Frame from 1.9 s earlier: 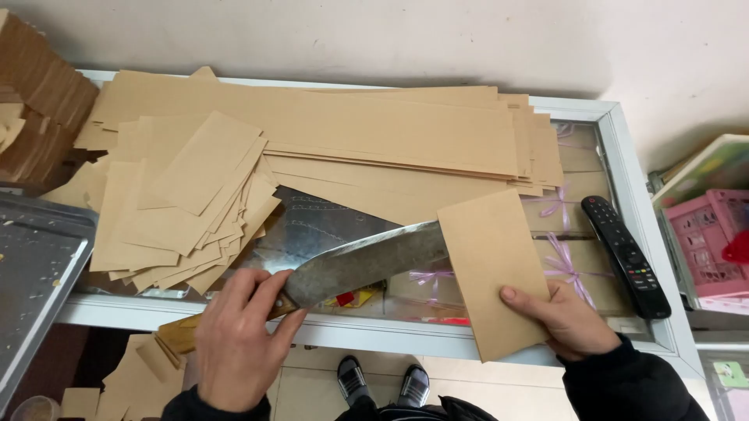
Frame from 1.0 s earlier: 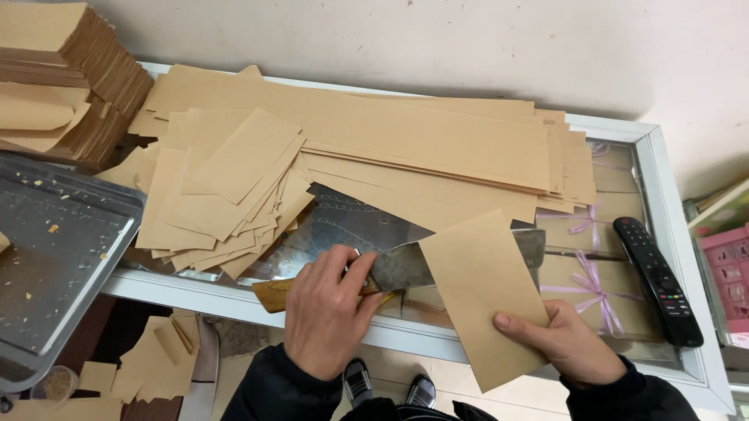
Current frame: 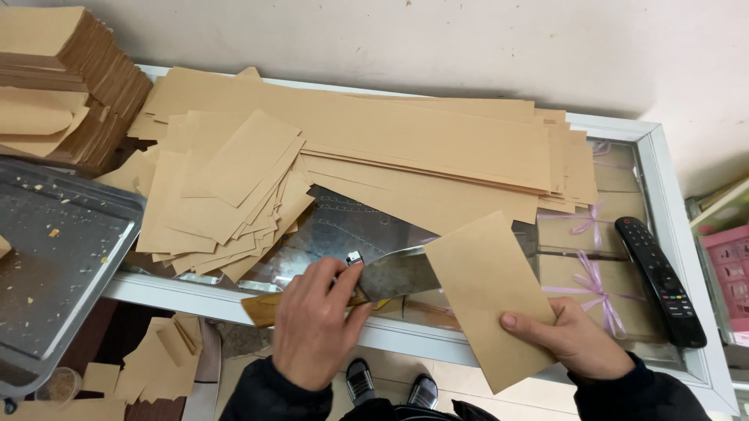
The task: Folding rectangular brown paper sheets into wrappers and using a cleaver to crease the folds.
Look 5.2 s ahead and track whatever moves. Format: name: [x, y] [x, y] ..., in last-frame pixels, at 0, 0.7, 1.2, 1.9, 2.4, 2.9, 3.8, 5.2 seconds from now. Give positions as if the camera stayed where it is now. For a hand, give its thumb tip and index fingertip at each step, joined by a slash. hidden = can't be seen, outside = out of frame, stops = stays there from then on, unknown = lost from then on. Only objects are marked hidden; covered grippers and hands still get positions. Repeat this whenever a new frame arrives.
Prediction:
cleaver with wooden handle: [392, 276] [403, 279] [387, 279] [395, 282] [382, 282] [375, 280] [399, 282] [396, 282]
small folded brown paper: [493, 301] [481, 306] [492, 305] [473, 313] [492, 316] [497, 320] [476, 328] [480, 342]
left hand: [368, 304]/[357, 267] [381, 303]/[374, 272] [365, 305]/[357, 267] [379, 306]/[372, 275] [356, 308]/[348, 272] [347, 308]/[340, 271] [380, 309]/[376, 273] [370, 311]/[366, 270]
right hand: [506, 321]/[495, 323] [495, 326]/[486, 335] [504, 326]/[492, 330] [489, 333]/[484, 346] [507, 334]/[495, 342] [513, 337]/[502, 348] [494, 348]/[486, 358] [501, 364]/[488, 368]

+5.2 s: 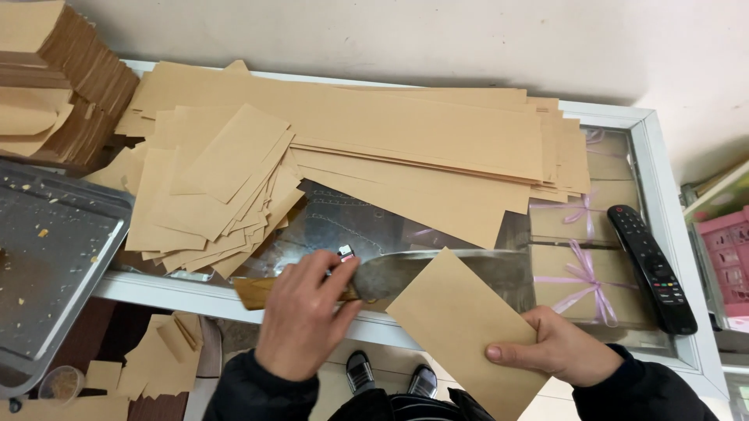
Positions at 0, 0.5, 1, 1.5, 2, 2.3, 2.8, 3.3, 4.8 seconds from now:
cleaver with wooden handle: [384, 275] [315, 238] [310, 245] stops
small folded brown paper: [470, 333] [466, 292] [428, 282] [220, 179] [209, 162] stops
long brown paper strip: [351, 120] [351, 120] [351, 120] [351, 120] [351, 120] [351, 120] [351, 120] [341, 120] [443, 129]
left hand: [359, 304]/[353, 263] [302, 271]/[285, 242] [406, 325]/[371, 264] [202, 211]/[143, 180] [407, 379]/[435, 307] [359, 300]/[347, 259] [362, 295]/[356, 274] [362, 295]/[359, 273] [443, 308]/[452, 297]
right hand: [490, 355]/[478, 359] [479, 316]/[463, 320] [441, 305]/[423, 303] [447, 283]/[451, 309] [403, 277]/[365, 265] [447, 235]/[431, 210] [477, 148]/[529, 141] [508, 113]/[520, 113] [740, 163]/[727, 170]

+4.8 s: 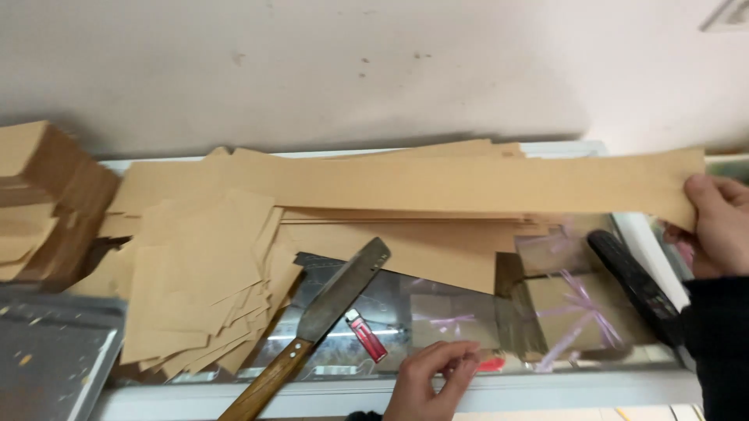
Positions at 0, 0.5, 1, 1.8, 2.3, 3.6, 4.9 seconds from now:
long brown paper strip: [433, 185] [545, 290] [432, 275] [465, 319] [464, 315] [532, 324] [580, 339]
left hand: [473, 361]/[478, 346] [436, 258]/[448, 259] [264, 231]/[226, 223] [525, 371]/[517, 318] [526, 357]/[518, 319] [519, 358]/[508, 316] [446, 346]/[452, 310]

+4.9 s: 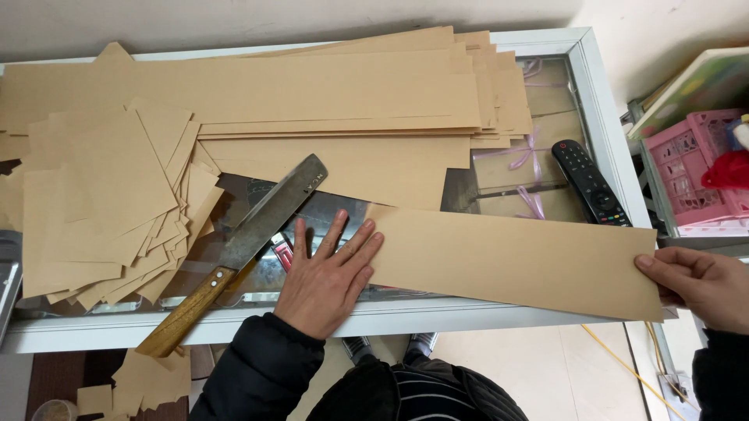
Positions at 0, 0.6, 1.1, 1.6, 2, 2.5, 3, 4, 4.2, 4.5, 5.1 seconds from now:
red lighter: [284, 254] [284, 254] [272, 248] [317, 237] [336, 229] [337, 210] [341, 196] [336, 250] [337, 251] [337, 262] [339, 266]
long brown paper strip: [509, 262] [491, 261] [484, 251] [487, 253] [493, 251] [492, 252] [489, 251] stops
left hand: [372, 271]/[381, 233] [364, 270]/[371, 233] [308, 257]/[290, 242] [333, 246]/[332, 233] [340, 232]/[346, 224] [338, 220]/[342, 215] [341, 205]/[341, 205] [337, 260]/[344, 256] [336, 263]/[341, 260] [334, 272]/[342, 271] [334, 273]/[344, 269]
right hand: [641, 260]/[636, 270] [385, 275]/[381, 244] [362, 270]/[365, 240] [356, 276]/[357, 252] [355, 280]/[358, 249] [355, 283]/[358, 253] [354, 282]/[356, 250] [362, 274]/[363, 251] stops

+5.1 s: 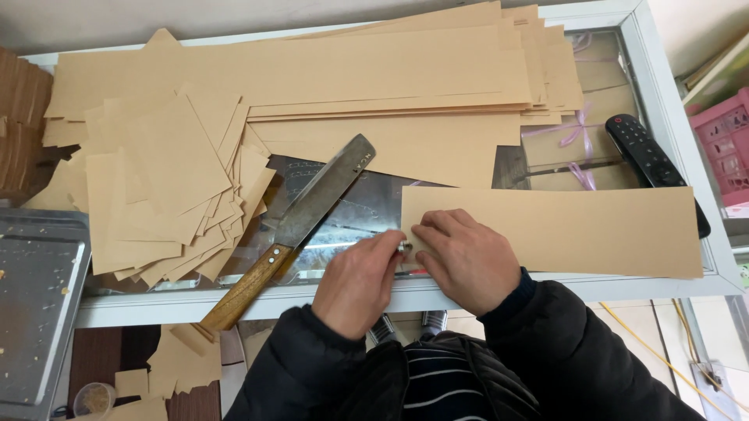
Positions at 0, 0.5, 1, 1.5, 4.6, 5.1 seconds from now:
red lighter: [403, 248] [404, 176] [377, 243] [369, 244] stops
long brown paper strip: [549, 232] [548, 230] [544, 227] [526, 248] [346, 280] [494, 281]
left hand: [395, 255]/[405, 251] [402, 188]/[403, 180] [379, 256]/[374, 212] [369, 252]/[356, 212] unknown
right hand: [419, 254]/[418, 233] [423, 253]/[417, 233] [481, 219]/[488, 177] [522, 227]/[537, 225] [355, 315]/[361, 294] [509, 305]/[506, 285]

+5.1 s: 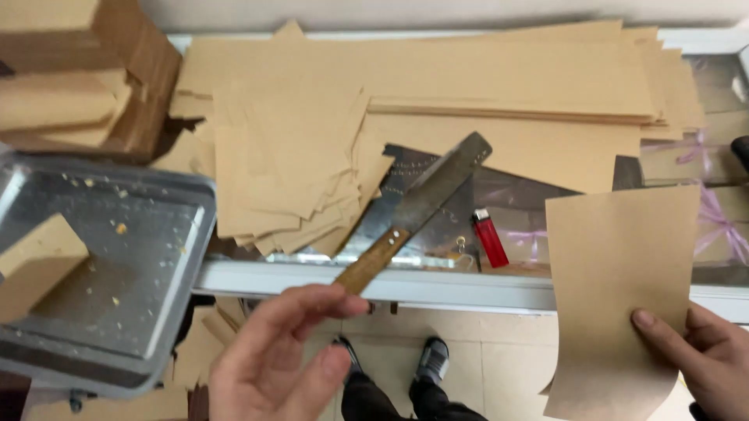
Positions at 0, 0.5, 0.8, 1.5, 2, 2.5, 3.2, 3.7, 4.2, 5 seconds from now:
cleaver with wooden handle: [413, 210] [413, 210] [413, 210] [413, 210] [413, 210] [408, 218] [466, 226] [517, 247] [524, 249] [557, 252]
long brown paper strip: [618, 292] [592, 294] [570, 359] [698, 361] [696, 270] [663, 254] [684, 251] [689, 255] [693, 259] [662, 267]
left hand: [345, 356]/[335, 296] [337, 416]/[332, 374] outside [671, 354]/[659, 351] [497, 282]/[481, 305] [407, 261]/[374, 220] [450, 272]/[426, 233] [494, 291]/[468, 262] [499, 293]/[474, 265] [534, 290]/[510, 265]
right hand: [640, 317]/[629, 298] [622, 344]/[608, 322] [610, 407]/[594, 395] [717, 386]/[674, 347] [716, 284]/[685, 272] [681, 268]/[648, 261] [706, 259]/[667, 253] [713, 260]/[678, 264] [716, 265]/[681, 268] [691, 279]/[657, 276]

